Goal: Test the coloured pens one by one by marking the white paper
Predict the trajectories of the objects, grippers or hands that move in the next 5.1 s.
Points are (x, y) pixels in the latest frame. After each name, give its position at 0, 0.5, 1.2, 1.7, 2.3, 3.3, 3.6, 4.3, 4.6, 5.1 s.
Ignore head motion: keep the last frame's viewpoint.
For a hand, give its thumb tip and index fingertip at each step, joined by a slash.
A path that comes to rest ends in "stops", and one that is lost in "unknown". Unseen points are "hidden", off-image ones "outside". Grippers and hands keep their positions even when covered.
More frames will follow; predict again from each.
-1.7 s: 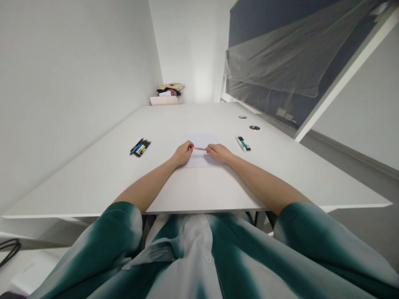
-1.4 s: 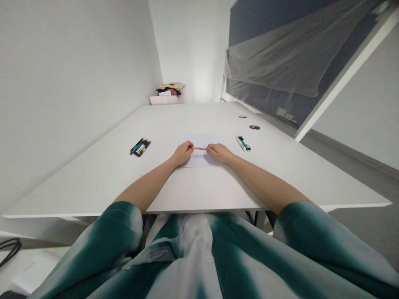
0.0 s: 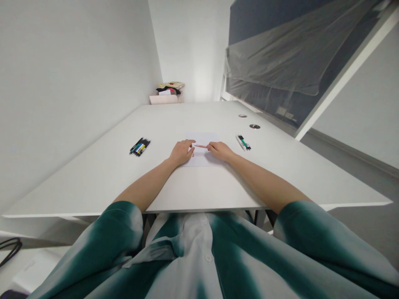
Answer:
pink pen: (204, 147) (203, 148) (217, 140) (208, 147) stops
thin black ink refill: hidden hidden (187, 141) (197, 148) (206, 149) stops
left hand: (193, 148)/(196, 143) (194, 149)/(195, 150) (181, 145)/(182, 145) (190, 150)/(191, 150) (193, 151)/(194, 151) (181, 148)/(183, 147) stops
right hand: (208, 146)/(208, 150) (207, 148)/(208, 151) (222, 143)/(220, 143) (214, 147)/(210, 144) (210, 149)/(209, 150) (220, 145)/(217, 146) (220, 145)/(218, 146) (220, 145)/(218, 145) (210, 148)/(207, 149) (208, 150)/(205, 150)

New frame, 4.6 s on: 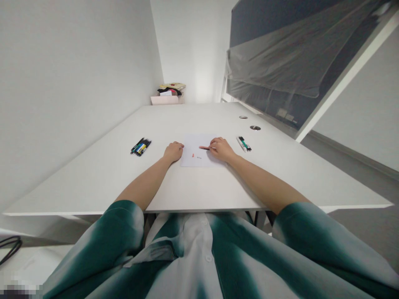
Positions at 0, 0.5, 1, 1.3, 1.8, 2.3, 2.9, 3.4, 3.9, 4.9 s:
thin black ink refill: (208, 149) (207, 149) (207, 149) (208, 149) (206, 151) (206, 150) (206, 149) (204, 150) (202, 151) (190, 146)
small metal pen spring: (199, 158) (199, 158) (199, 158) (199, 158) (199, 158) (199, 156) (196, 150) (196, 150) (197, 151) hidden
left hand: (180, 148)/(184, 147) (180, 148)/(183, 147) (180, 148)/(183, 147) (180, 148)/(183, 147) (180, 149)/(183, 148) (199, 156)/(200, 155) (194, 151)/(195, 151) (194, 151)/(195, 152) (195, 152)/(198, 151) (187, 147)/(189, 148)

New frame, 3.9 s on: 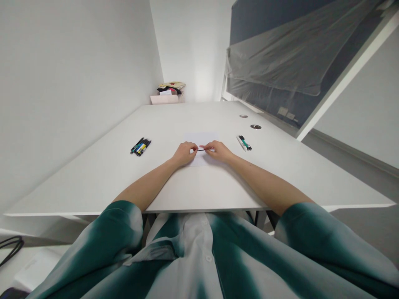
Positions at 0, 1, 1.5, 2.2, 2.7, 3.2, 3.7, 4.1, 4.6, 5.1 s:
pink pen: (204, 146) (207, 147) (212, 144) (205, 147) stops
thin black ink refill: (202, 150) (190, 145) (188, 145) (195, 148) hidden hidden hidden hidden hidden hidden
left hand: (195, 151)/(198, 151) (187, 147)/(189, 147) (184, 147)/(186, 148) (191, 150)/(193, 150) (194, 151)/(196, 150) (193, 148)/(196, 145) (194, 150)/(197, 145) (195, 155)/(195, 152) (192, 150)/(194, 149) (193, 150)/(194, 149)
right hand: (206, 151)/(202, 151) (211, 148)/(208, 148) (216, 145)/(213, 145) (210, 149)/(206, 148) stops

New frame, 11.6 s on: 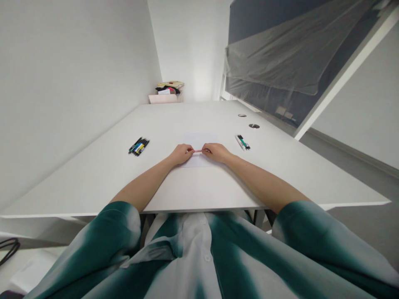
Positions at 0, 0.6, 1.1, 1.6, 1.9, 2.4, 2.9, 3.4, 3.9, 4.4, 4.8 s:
pink pen: (199, 151) (198, 149) (205, 144) (212, 136) (212, 137) (214, 140) (217, 139) (212, 142) (212, 144) (213, 143) (214, 140)
left hand: (193, 152)/(194, 154) (189, 150)/(190, 150) (188, 151)/(188, 146) (188, 151)/(188, 147) (188, 152)/(188, 147) (188, 151)/(188, 147) (188, 152)/(188, 148) stops
right hand: (203, 152)/(202, 152) (205, 153)/(201, 150) (210, 147)/(208, 148) (212, 141)/(209, 137) (212, 133)/(210, 139) (227, 124)/(214, 139) (216, 129)/(220, 138) (205, 141)/(208, 147) (205, 144)/(207, 149) (206, 143)/(208, 148) (209, 135)/(211, 142)

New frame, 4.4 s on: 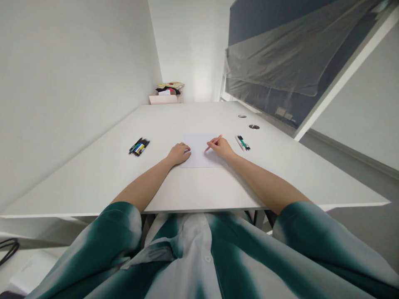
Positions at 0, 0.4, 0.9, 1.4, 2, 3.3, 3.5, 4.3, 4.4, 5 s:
pink pen: (213, 144) (215, 141) (209, 141) (207, 142) (198, 150) (234, 140) (235, 140) (236, 143) stops
right hand: (206, 143)/(209, 148) (209, 135)/(211, 142) (219, 128)/(207, 141) (219, 130)/(210, 137) (204, 155)/(204, 153) (234, 140)/(236, 143) (235, 139)/(239, 140) (218, 141)/(217, 139) (209, 149)/(209, 146) (209, 151)/(209, 148)

